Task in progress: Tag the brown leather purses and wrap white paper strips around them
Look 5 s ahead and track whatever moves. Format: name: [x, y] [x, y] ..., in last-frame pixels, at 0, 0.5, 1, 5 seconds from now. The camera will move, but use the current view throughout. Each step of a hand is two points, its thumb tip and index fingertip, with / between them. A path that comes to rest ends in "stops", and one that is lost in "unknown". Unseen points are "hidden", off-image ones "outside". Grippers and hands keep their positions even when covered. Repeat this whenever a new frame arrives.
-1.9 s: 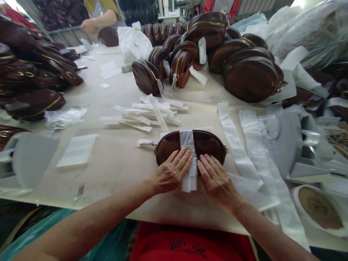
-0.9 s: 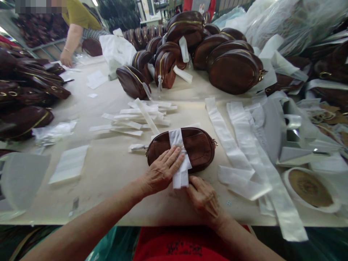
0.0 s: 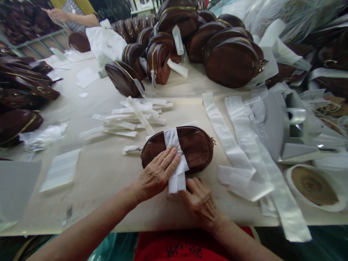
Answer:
right hand: [183, 189]/[181, 194] [181, 189]/[177, 193] [196, 209]/[188, 204] [269, 86]/[259, 85]

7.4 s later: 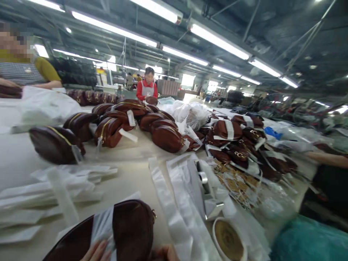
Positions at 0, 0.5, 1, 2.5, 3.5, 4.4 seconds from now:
wide white paper strip: hidden hidden [98, 259] [99, 260] outside outside

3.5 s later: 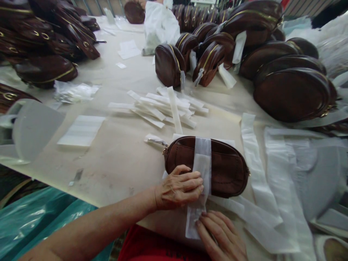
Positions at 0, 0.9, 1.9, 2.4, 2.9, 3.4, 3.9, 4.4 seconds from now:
wide white paper strip: [202, 170] [202, 170] [201, 159] [200, 165] [205, 165] [206, 166] [206, 166] [201, 164]
piece of clear tape: hidden hidden hidden hidden hidden hidden outside [249, 218]
left hand: [198, 193]/[204, 191] [197, 193]/[203, 189] [195, 193]/[204, 186] [194, 191]/[202, 184] [198, 191]/[211, 188] [200, 193]/[210, 189] [199, 191]/[211, 189] [195, 193]/[203, 185]
right hand: [207, 237]/[194, 228] [219, 211]/[205, 207] [204, 168]/[202, 175] [234, 176]/[239, 167] outside outside outside [268, 236]/[262, 239]

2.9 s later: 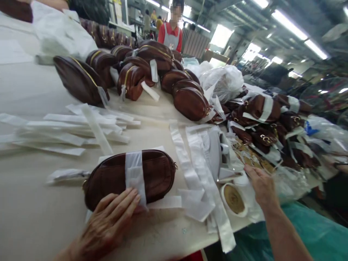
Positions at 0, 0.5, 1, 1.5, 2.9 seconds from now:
wide white paper strip: [135, 179] [135, 180] [135, 179] [132, 180] [127, 177]
piece of clear tape: hidden hidden [241, 180] [173, 208] hidden
left hand: [131, 211]/[142, 200] [133, 212]/[141, 201] [132, 210]/[142, 201] [130, 215]/[137, 201] [127, 218]/[135, 206]
right hand: [246, 165]/[242, 169] [236, 164]/[234, 167] [238, 187]/[237, 190] [182, 214]/[182, 219] [139, 198]/[121, 198]

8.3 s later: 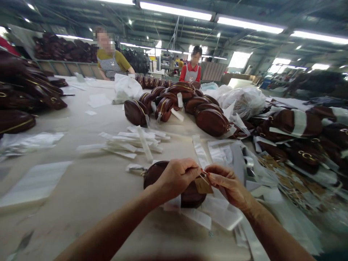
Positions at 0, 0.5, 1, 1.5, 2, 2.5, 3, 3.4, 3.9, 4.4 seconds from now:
wide white paper strip: [173, 201] [173, 201] [173, 201] [172, 187] [175, 187] [174, 184] [171, 183] [173, 184] [174, 189] [174, 189]
brown hang tag with string: [203, 185] [197, 206] [187, 210] hidden hidden hidden hidden hidden hidden hidden
left hand: [200, 170]/[197, 180] [195, 172]/[189, 181] unknown
right hand: [210, 176]/[205, 172] [196, 194]/[197, 198] [188, 190]/[178, 188] [162, 174]/[167, 183] [143, 161]/[150, 167] [141, 163]/[149, 168] [143, 165]/[150, 170] [143, 166]/[149, 171] [140, 170]/[141, 174] [140, 172]/[140, 176]

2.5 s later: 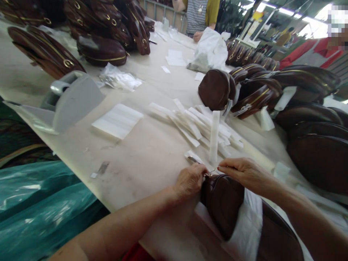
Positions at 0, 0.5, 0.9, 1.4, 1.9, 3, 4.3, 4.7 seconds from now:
wide white paper strip: [247, 225] [247, 225] [248, 226] [247, 234] stops
left hand: [201, 174]/[208, 175] [201, 181]/[207, 175] [201, 178]/[206, 175] [185, 165]/[192, 165] [186, 164]/[194, 162] unknown
right hand: [218, 169]/[221, 178] [213, 168]/[215, 176] [212, 169]/[213, 178] [206, 170]/[203, 173] [204, 171]/[201, 176] [206, 173]/[206, 175] unknown

